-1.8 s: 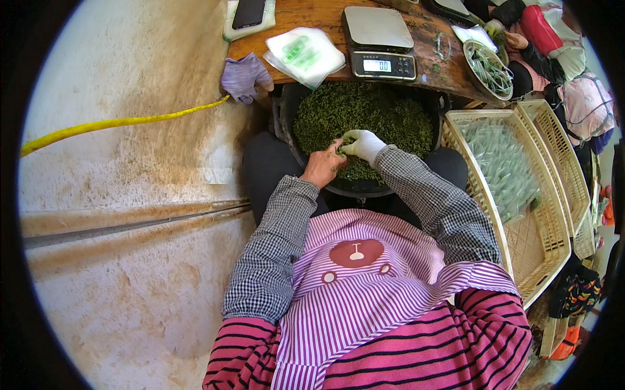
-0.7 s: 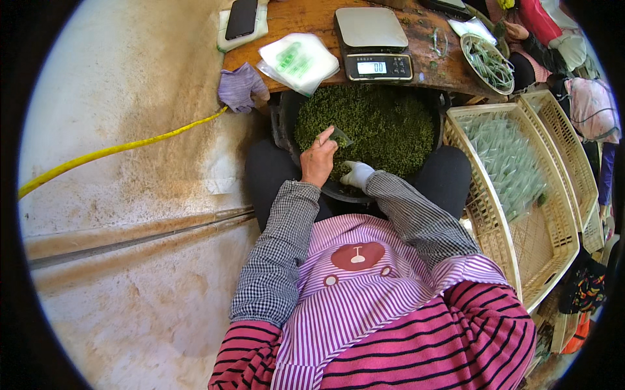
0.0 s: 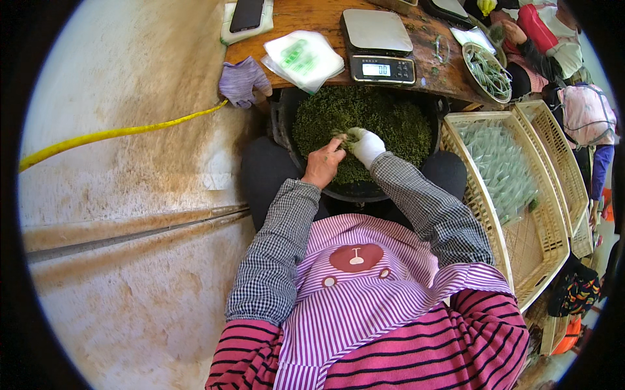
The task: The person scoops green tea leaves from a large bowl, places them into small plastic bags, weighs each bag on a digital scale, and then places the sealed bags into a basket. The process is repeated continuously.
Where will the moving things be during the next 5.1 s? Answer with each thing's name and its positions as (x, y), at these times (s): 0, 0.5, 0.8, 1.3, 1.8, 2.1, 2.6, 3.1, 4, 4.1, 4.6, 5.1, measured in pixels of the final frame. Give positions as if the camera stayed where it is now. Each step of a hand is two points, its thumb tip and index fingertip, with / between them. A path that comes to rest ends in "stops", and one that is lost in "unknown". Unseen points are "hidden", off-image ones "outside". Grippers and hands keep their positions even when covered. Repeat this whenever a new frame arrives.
small clear plastic bag: (343, 145) (344, 152) (340, 137) (338, 134) (341, 141) (342, 140) (348, 150) (373, 93) (377, 37) stops
left hand: (334, 158)/(339, 155) (337, 160)/(342, 156) (333, 142)/(333, 140) (333, 144)/(333, 142) (333, 147)/(337, 144) (333, 149)/(335, 148) (336, 152)/(339, 148) (349, 163)/(350, 153) (349, 157)/(346, 151) (349, 152)/(348, 147) (369, 82)/(370, 83) (377, 64)/(383, 64)
right hand: (348, 145)/(350, 131) (369, 158)/(356, 143) (338, 174)/(353, 154) (319, 175)/(328, 160) (366, 123)/(357, 117) (355, 132)/(351, 116) (361, 140)/(365, 124) (393, 87)/(396, 77) (394, 159)/(392, 150) (394, 158)/(394, 152) (396, 142)/(391, 131) (397, 85)/(390, 67)

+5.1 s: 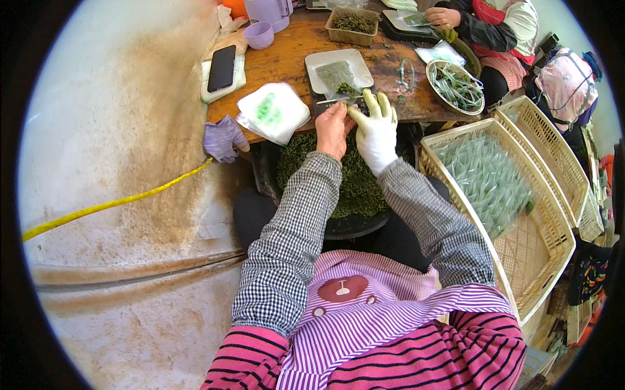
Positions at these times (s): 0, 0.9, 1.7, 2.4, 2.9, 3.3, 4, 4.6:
small clear plastic bag: (338, 79) (338, 79) (336, 78) (339, 79) (339, 79) (360, 159) (409, 191) (505, 219)
left hand: (341, 105)/(348, 103) (339, 98)/(348, 100) (342, 89)/(346, 93) (344, 162)/(352, 157) (338, 152)/(333, 132) (351, 154)/(354, 148) (410, 173)/(412, 178) (510, 201)/(514, 200)
right hand: (362, 123)/(352, 107) (350, 103)/(352, 85) (354, 114)/(358, 107) (367, 168)/(369, 148) (357, 94)/(363, 80) (373, 149)/(369, 140) (401, 201)/(403, 186) (500, 213)/(511, 195)

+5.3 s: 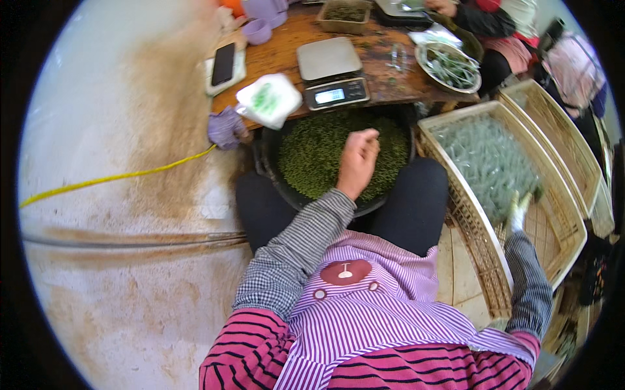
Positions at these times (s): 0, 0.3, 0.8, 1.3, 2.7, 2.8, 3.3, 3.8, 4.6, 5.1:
small clear plastic bag: (269, 99) (265, 98) (285, 130) (332, 196) (317, 177) (316, 176) (324, 181) (327, 188) (325, 182) (328, 179)
left hand: (376, 142)/(375, 135) (286, 108)/(278, 107) (293, 132)/(291, 132) (331, 194)/(322, 185) (309, 185)/(312, 185) (312, 187)/(316, 186) (315, 191)/(319, 189) (316, 200)/(322, 196) (319, 198)/(323, 193) (318, 190)/(323, 186)
right hand: (516, 191)/(528, 192) (517, 171)/(530, 159) (310, 151)/(311, 138) (331, 189)/(338, 195) (317, 153)/(322, 142) (313, 164)/(318, 151) (331, 174)/(328, 163) (335, 187)/(332, 177) (327, 134)/(326, 137) (354, 8)/(352, 13)

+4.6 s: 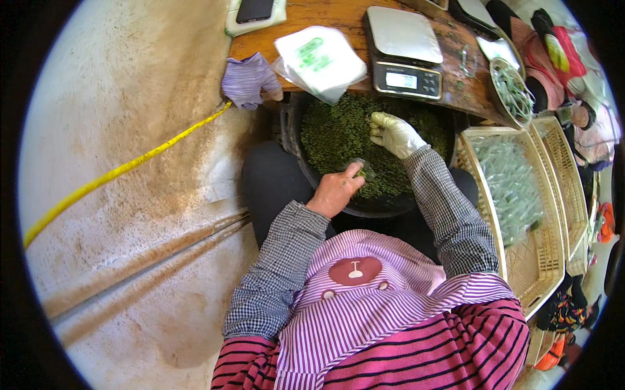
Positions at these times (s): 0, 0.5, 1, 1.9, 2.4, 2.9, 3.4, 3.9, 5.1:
small clear plastic bag: (362, 172) (361, 166) (359, 158) (354, 144) (347, 151) (355, 154) (364, 166) (357, 163) (355, 143)
left hand: (348, 186)/(356, 183) (347, 175)/(355, 172) (353, 171)/(358, 169) (346, 155)/(347, 151) (338, 164)/(342, 159) (345, 167)/(349, 165) (352, 175)/(357, 172) (347, 170)/(351, 168) (344, 161)/(349, 155)
right hand: (374, 115)/(370, 118) (468, 2)/(456, 3) (369, 157)/(372, 151) (345, 179)/(346, 165) (368, 140)/(376, 123) (371, 165)/(365, 139) (362, 164)/(371, 149) (376, 181)/(365, 155) (334, 182)/(342, 172)

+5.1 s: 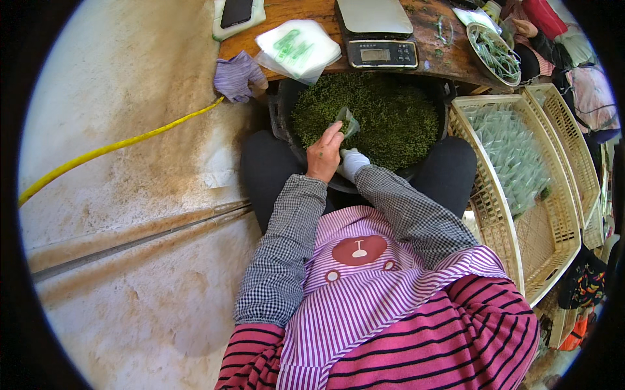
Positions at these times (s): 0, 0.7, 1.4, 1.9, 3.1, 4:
small clear plastic bag: (346, 124) (350, 137) (352, 140) (387, 18) (375, 21) (375, 21)
sprig of green leaves: hidden hidden hidden (372, 116) (407, 134) (415, 105)
left hand: (336, 142)/(340, 135) (337, 150)/(341, 146) (351, 147)/(346, 131) (359, 112)/(357, 105) (398, 59)/(389, 43) (358, 125)/(356, 129)
right hand: (334, 167)/(342, 158) (364, 141)/(355, 121) (363, 140)/(361, 116) (412, 20)/(413, 4) (418, 135)/(414, 137) (425, 114)/(422, 113)

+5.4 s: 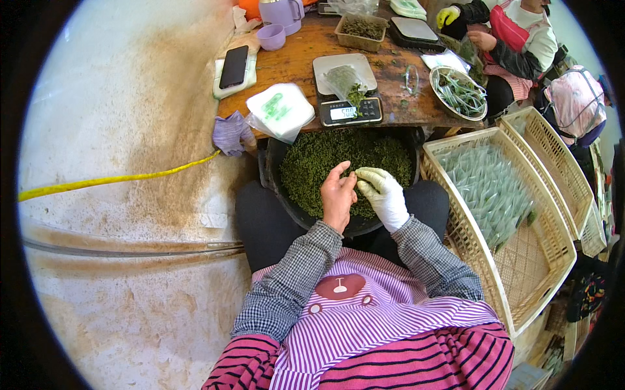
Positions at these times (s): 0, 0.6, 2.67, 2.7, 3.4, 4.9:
sprig of green leaves: (356, 96) (356, 96) (346, 106) (346, 106) (345, 95) hidden
left hand: (354, 174)/(352, 163) (349, 107)/(345, 107) (340, 138)/(344, 135) (339, 134)/(343, 130) (340, 104)/(340, 107) (342, 186)/(343, 184)
right hand: (360, 184)/(361, 173) (444, 93)/(443, 75) (357, 145)/(368, 133) (356, 137)/(369, 126) (348, 99)/(354, 95) (374, 200)/(375, 193)

